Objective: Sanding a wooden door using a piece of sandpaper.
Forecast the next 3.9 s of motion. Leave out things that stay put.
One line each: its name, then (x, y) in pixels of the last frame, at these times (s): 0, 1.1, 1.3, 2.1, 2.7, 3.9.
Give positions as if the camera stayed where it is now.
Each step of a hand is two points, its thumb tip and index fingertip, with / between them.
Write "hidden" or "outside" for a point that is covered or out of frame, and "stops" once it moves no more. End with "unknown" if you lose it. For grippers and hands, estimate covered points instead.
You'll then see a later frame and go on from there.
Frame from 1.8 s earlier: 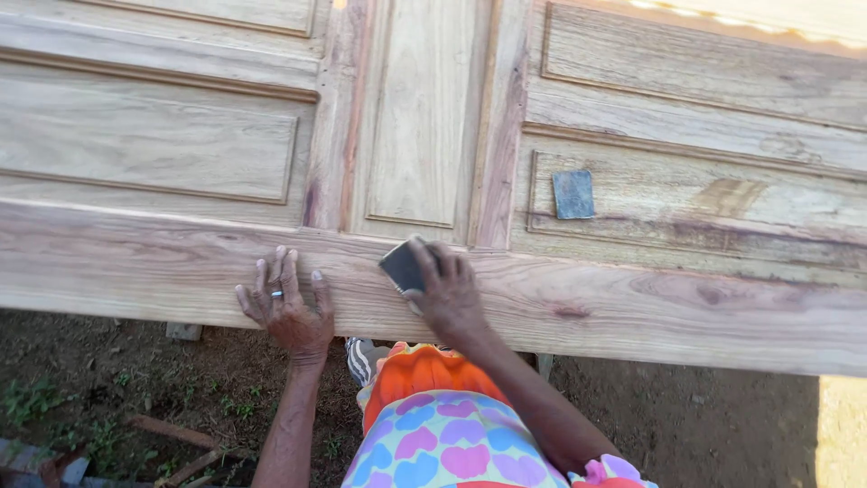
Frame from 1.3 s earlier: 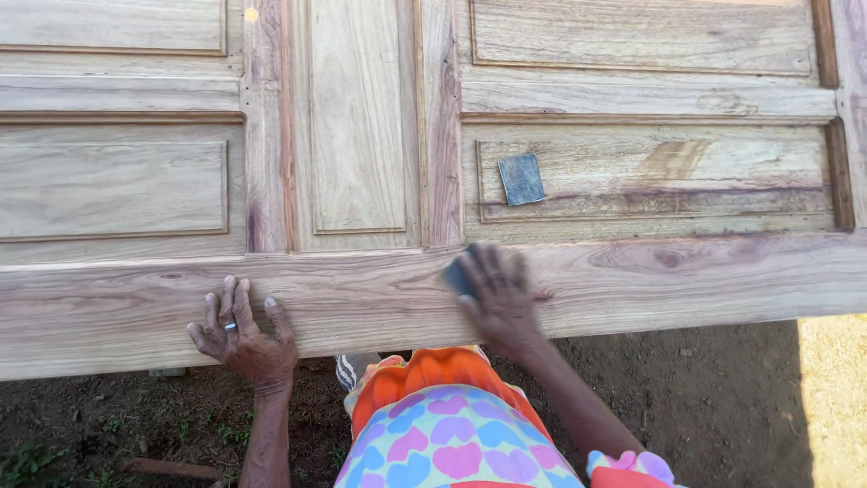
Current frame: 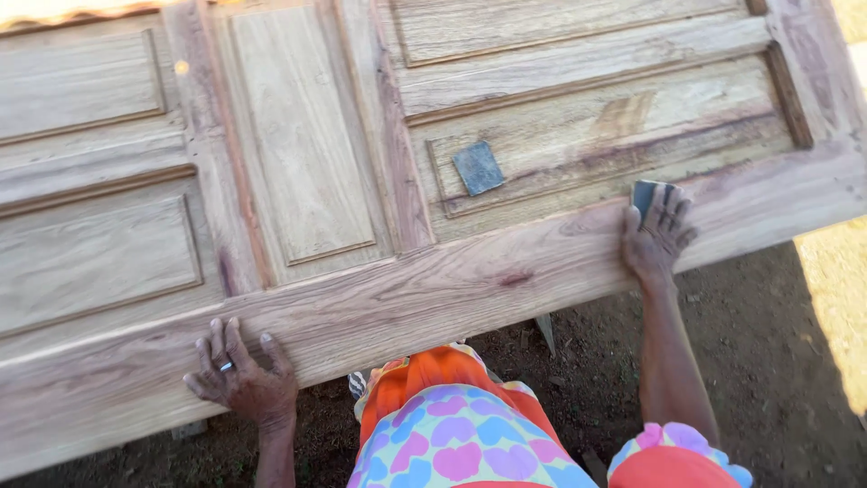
dark sandpaper pad: (656, 202) (694, 197) (535, 230) (666, 219) (415, 317) (571, 278)
left hand: (266, 335)/(233, 321) (344, 312)/(304, 287) (345, 314)/(304, 291) (346, 318)/(307, 290) (295, 333)/(259, 319) (238, 343)/(191, 326)
right hand: (628, 206)/(663, 183) (669, 202)/(705, 182) (513, 251)/(535, 211) (645, 228)/(675, 203) (413, 351)/(398, 308) (560, 309)/(560, 269)

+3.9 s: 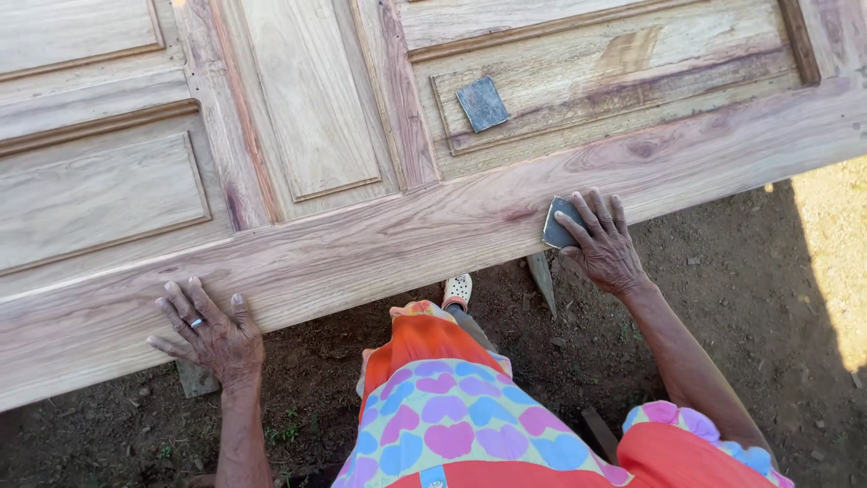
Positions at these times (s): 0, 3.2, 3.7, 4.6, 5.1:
dark sandpaper pad: (569, 224) (752, 173) (719, 193) (482, 197) (749, 117)
right hand: (558, 256)/(557, 215) (737, 159)/(748, 183) (694, 180)/(731, 209) (463, 232)/(471, 185) (710, 119)/(748, 100)

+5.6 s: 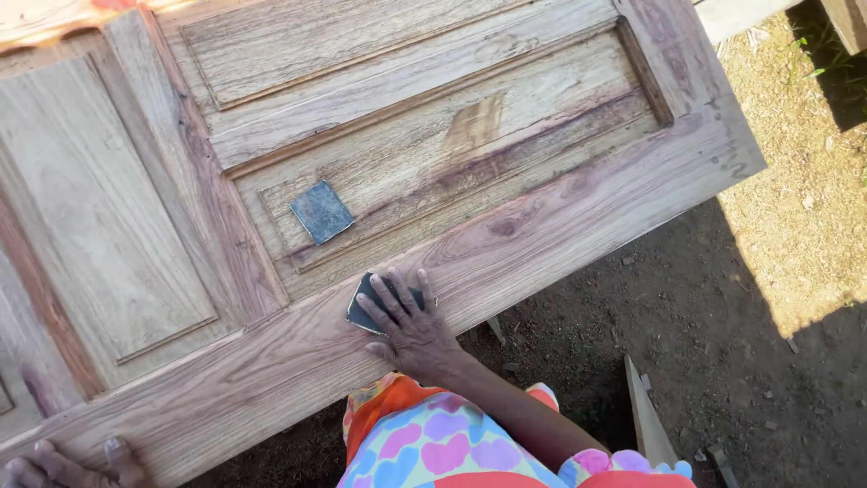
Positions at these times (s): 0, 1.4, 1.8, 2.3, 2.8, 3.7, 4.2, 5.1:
dark sandpaper pad: (382, 304) (533, 206) (458, 238) (380, 292) (480, 242) (539, 201) (385, 306) (337, 311)
left hand: (114, 439)/(40, 449) (112, 429)/(31, 438) (117, 424)/(29, 439) (114, 436)/(24, 446) (114, 434)/(32, 441) (88, 446)/(13, 453) (360, 358)/(347, 314) (354, 339)/(353, 291)
right hand: (371, 342)/(368, 291) (513, 232)/(527, 188) (431, 283)/(445, 224) (359, 313)/(352, 274) (450, 254)/(460, 223) (511, 208)/(532, 179) (385, 312)/(364, 291) (518, 233)/(553, 212)

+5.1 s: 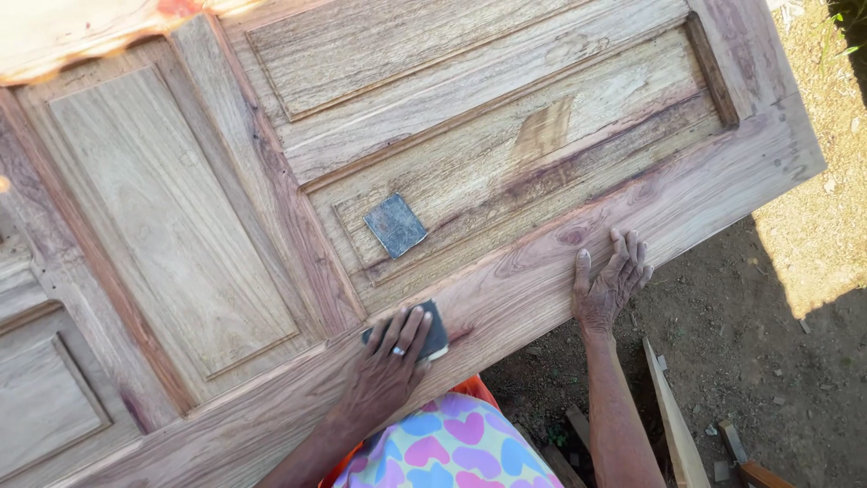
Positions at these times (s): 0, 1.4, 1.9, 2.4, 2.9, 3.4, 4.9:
dark sandpaper pad: (409, 335) (421, 311) (502, 264) (471, 296) (481, 286) (477, 290) (472, 308)
left hand: (425, 362)/(426, 316) (445, 340)/(429, 289) (528, 289)/(519, 244) (476, 323)/(493, 279) (499, 323)/(502, 272) (488, 311)/(492, 273) (501, 317)/(485, 287)

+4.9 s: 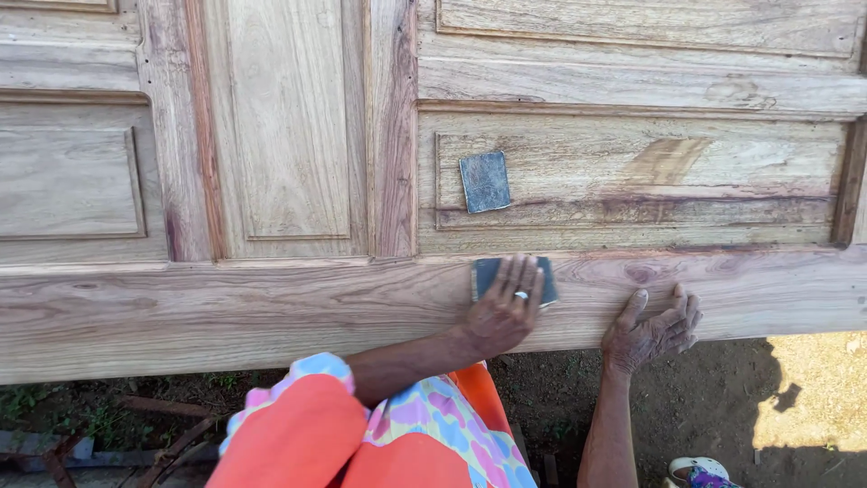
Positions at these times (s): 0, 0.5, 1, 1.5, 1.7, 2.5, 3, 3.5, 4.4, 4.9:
dark sandpaper pad: (513, 282) (448, 280) (522, 268) (490, 274) (550, 271) (545, 270) (467, 288) (540, 273) (533, 274) (466, 285)
left hand: (537, 302)/(535, 268) (456, 299)/(467, 266) (531, 285)/(537, 253) (502, 292)/(509, 260) (563, 283)/(569, 254) (558, 284)/(564, 253) (479, 305)/(486, 271) (549, 286)/(562, 258) (543, 288)/(550, 258) (472, 306)/(483, 270)

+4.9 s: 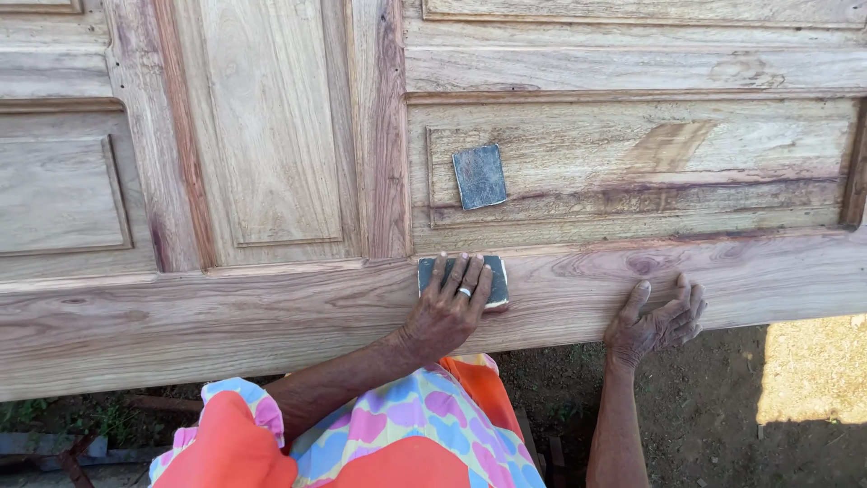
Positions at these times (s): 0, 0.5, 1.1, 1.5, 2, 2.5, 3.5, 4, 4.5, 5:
dark sandpaper pad: (463, 281) (456, 265) (484, 268) (550, 268) (504, 271) (576, 267) (577, 264) (647, 247) (564, 261) (698, 261)
left hand: (470, 302)/(480, 265) (449, 284)/(468, 253) (454, 295)/(479, 255) (526, 285)/(547, 255) (487, 298)/(500, 259) (551, 280)/(571, 252) (555, 280)/(579, 250) (632, 267)/(652, 235) (534, 271)/(563, 243) (675, 272)/(702, 245)
right hand: (642, 281)/(684, 278) (641, 275)/(683, 271) (647, 278)/(689, 275) (645, 277)/(685, 272) (649, 278)/(690, 274) (645, 279)/(685, 275) (639, 281)/(682, 276) (636, 283)/(682, 274) (769, 270)/(808, 260) (774, 272)/(807, 260)

